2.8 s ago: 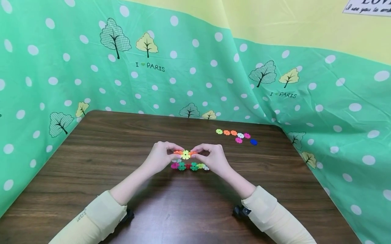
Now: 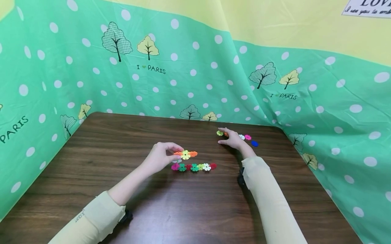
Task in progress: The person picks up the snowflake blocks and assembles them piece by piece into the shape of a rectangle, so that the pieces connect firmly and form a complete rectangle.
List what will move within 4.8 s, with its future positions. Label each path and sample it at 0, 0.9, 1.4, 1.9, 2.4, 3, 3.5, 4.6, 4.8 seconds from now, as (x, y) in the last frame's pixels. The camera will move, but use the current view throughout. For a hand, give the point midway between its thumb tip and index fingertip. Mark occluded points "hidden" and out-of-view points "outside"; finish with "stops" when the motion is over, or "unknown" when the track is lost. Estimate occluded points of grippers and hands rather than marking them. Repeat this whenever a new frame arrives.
yellow snowflake block: (220, 134) (220, 139) (220, 139) (216, 139) (210, 138) (202, 142) (197, 148) (194, 155) (194, 156)
right hand: (225, 135) (226, 138) (224, 139) (221, 139) (216, 137) (208, 142) (203, 148) (199, 154) (199, 154)

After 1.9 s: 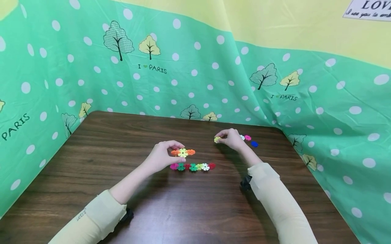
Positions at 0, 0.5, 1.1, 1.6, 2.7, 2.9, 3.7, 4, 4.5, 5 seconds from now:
yellow snowflake block: (218, 140) (212, 138) (205, 143) (200, 148) (197, 156) (197, 156) (193, 157) (193, 156) (192, 153) (192, 152)
right hand: (222, 139) (217, 138) (209, 142) (204, 148) (200, 154) (200, 154) (197, 155) (197, 153) (210, 140) (232, 132)

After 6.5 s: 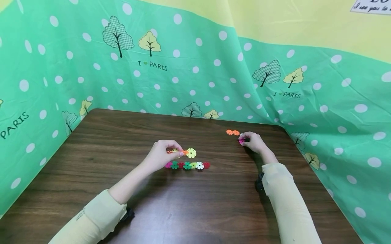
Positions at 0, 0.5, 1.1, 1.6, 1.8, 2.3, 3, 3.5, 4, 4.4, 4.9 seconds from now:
pink snowflake block: (241, 142) (239, 141) (235, 136) (228, 134) (224, 134) (212, 140) (200, 149) (199, 149) (200, 149) stops
right hand: (247, 142) (245, 141) (241, 135) (234, 132) (230, 133) (218, 140) (205, 150) (205, 151) (204, 152) (203, 155) (204, 155)

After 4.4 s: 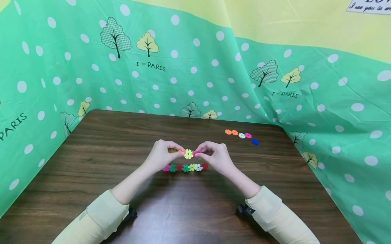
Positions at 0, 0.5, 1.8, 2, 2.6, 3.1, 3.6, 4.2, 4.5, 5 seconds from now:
blue snowflake block: (255, 142) (255, 142) (255, 142) (255, 142) (255, 142) (255, 142) (256, 142) (252, 140) (248, 136) (241, 132)
right hand: (201, 155) (203, 155) (257, 131) (261, 131) (263, 138) (262, 141) (261, 142) (256, 139) (253, 136) (245, 130)

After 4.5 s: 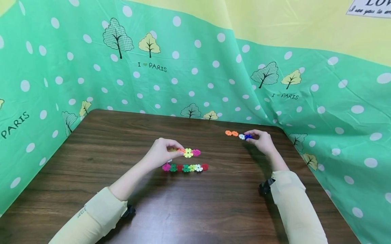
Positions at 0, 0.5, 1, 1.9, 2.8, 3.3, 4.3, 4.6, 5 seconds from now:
yellow snowflake block: (188, 152) (188, 153) (189, 153) (189, 153) (188, 158) (187, 157) (184, 158) (183, 157) (181, 157)
pink snowflake block: (197, 152) (197, 153) (197, 152) (197, 152) (195, 155) (194, 154) (192, 154) (190, 154) (188, 153)
blue snowflake block: (248, 137) (241, 133) (230, 135) (209, 151) (203, 154) (201, 154) (198, 154) (196, 154) (195, 154)
left hand: (190, 154) (190, 154) (190, 153) (190, 153) (197, 156) (199, 156) (195, 156) (193, 155) (191, 156)
right hand: (253, 137) (245, 131) (234, 133) (213, 149) (207, 152) (205, 151) (214, 147) (223, 143) (232, 136)

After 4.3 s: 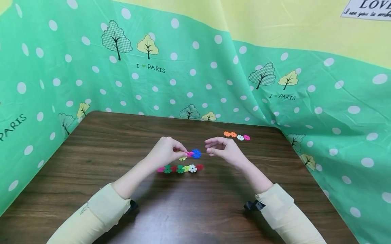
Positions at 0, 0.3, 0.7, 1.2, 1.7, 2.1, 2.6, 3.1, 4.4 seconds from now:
orange snowflake block: (227, 134) (227, 134) (227, 134) (227, 134) (227, 134) (226, 136) (226, 139) (225, 137) (211, 135)
right hand: (212, 147) (221, 143) (230, 137) (234, 136) (233, 136) (233, 137) (232, 139) (230, 137) (217, 137)

